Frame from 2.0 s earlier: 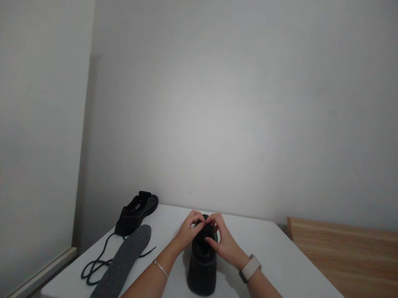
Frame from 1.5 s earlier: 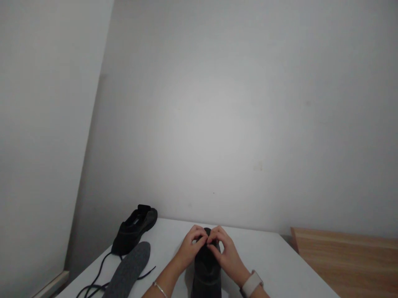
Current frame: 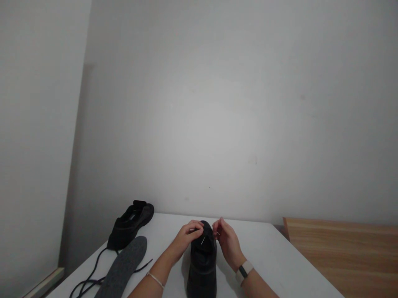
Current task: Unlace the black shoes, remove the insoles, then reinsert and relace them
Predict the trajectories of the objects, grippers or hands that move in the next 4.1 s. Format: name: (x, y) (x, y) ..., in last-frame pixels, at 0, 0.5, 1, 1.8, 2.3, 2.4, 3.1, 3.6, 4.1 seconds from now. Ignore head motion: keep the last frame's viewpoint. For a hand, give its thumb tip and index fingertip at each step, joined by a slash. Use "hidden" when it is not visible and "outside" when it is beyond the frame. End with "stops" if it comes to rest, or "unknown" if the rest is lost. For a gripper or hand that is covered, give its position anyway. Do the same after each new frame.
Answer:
left hand: (203, 231)/(203, 234) (200, 230)/(200, 234) (191, 217)/(193, 225) (202, 231)/(199, 234) (200, 229)/(196, 231) stops
right hand: (222, 218)/(216, 230) (206, 237)/(206, 238) (231, 215)/(220, 233) (209, 233)/(211, 237) (211, 232)/(213, 235) (212, 235)/(214, 237) (212, 229)/(216, 233) (213, 230)/(215, 233) (212, 233)/(214, 236)

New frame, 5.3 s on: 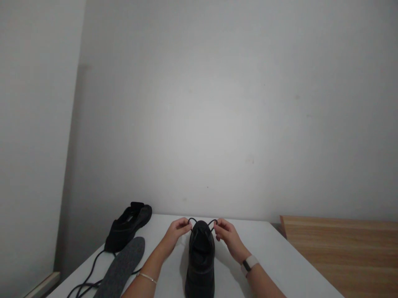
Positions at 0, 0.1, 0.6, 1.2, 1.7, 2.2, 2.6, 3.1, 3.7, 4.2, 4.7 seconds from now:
left hand: (193, 225)/(191, 230) (192, 223)/(190, 227) (183, 215)/(185, 226) (196, 231)/(193, 233) (196, 227)/(193, 230) (195, 227)/(192, 230) (194, 223)/(191, 230) (191, 221)/(188, 228) (185, 216)/(184, 222) (184, 214)/(182, 222) (187, 217)/(186, 231)
right hand: (214, 227)/(215, 229) (216, 224)/(216, 227) (223, 219)/(220, 228) (208, 231)/(210, 235) (209, 228)/(212, 233) (210, 228)/(213, 233) (212, 226)/(215, 233) (214, 223)/(217, 232) (221, 218)/(222, 227) (223, 216)/(221, 220) (220, 220)/(214, 220)

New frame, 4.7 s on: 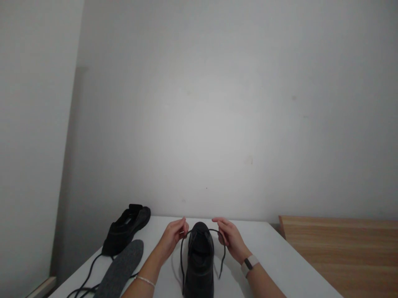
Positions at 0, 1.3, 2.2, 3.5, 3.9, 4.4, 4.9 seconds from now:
left hand: (186, 219)/(185, 233) (194, 229)/(193, 232) (193, 226)/(189, 231) (191, 224)/(186, 232) (184, 217)/(183, 221) (182, 215)/(181, 220) (183, 216)/(184, 226)
right hand: (219, 221)/(213, 221) (207, 233)/(212, 234) (211, 227)/(215, 233) (214, 224)/(217, 232) (226, 216)/(223, 222) (225, 216)/(226, 224) (226, 215)/(219, 230)

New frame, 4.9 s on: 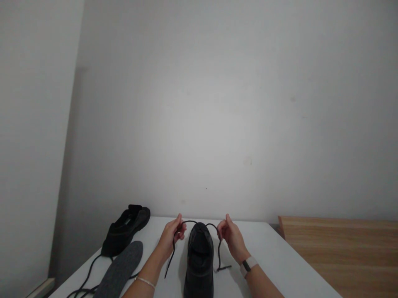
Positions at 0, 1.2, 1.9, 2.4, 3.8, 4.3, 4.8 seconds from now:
black shoelace: (201, 225) (200, 225) (201, 220) (199, 219) (182, 231) (189, 216) (147, 226)
left hand: (182, 217)/(184, 227) (193, 226)/(193, 226) (179, 222)/(179, 221) (168, 214)/(169, 218) (163, 215)/(164, 218) (190, 209)/(191, 215) (164, 204)/(161, 212)
right hand: (226, 216)/(219, 231) (210, 226)/(210, 228) (224, 223)/(225, 224) (234, 218)/(235, 218) (217, 222)/(216, 225) (200, 214)/(201, 214) (190, 220)/(186, 218)

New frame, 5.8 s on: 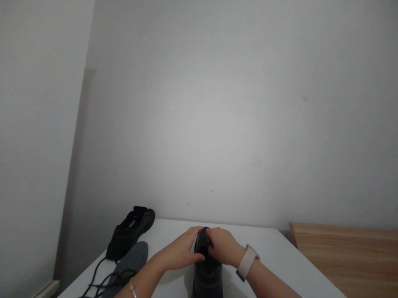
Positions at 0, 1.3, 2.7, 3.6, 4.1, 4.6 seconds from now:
black shoe: (207, 268) (213, 246) (213, 247) (208, 247) (202, 249) (198, 252)
gray insole: hidden hidden (218, 248) (220, 261) (161, 252) (125, 278)
left hand: (202, 259)/(209, 230) (213, 224)/(215, 231) (214, 225)/(215, 232) (206, 223)/(208, 228) unknown
right hand: (214, 247)/(207, 242) (206, 285)/(213, 290) (218, 259)/(216, 260) (228, 281)/(213, 269) (167, 280)/(156, 256) outside

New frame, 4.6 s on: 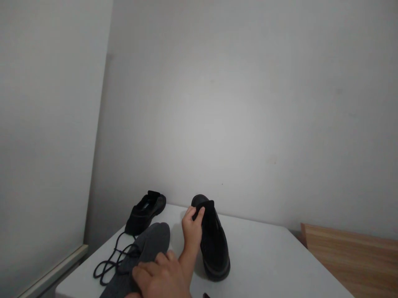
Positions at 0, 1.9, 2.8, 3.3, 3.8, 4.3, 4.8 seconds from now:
black shoe: (211, 238) (176, 222) stops
left hand: (204, 208)/(203, 216) (236, 223)/(237, 218) (230, 225)/(232, 219) (230, 228)/(232, 220) (230, 229)/(232, 221) (231, 232)/(233, 221) (231, 235)/(233, 221)

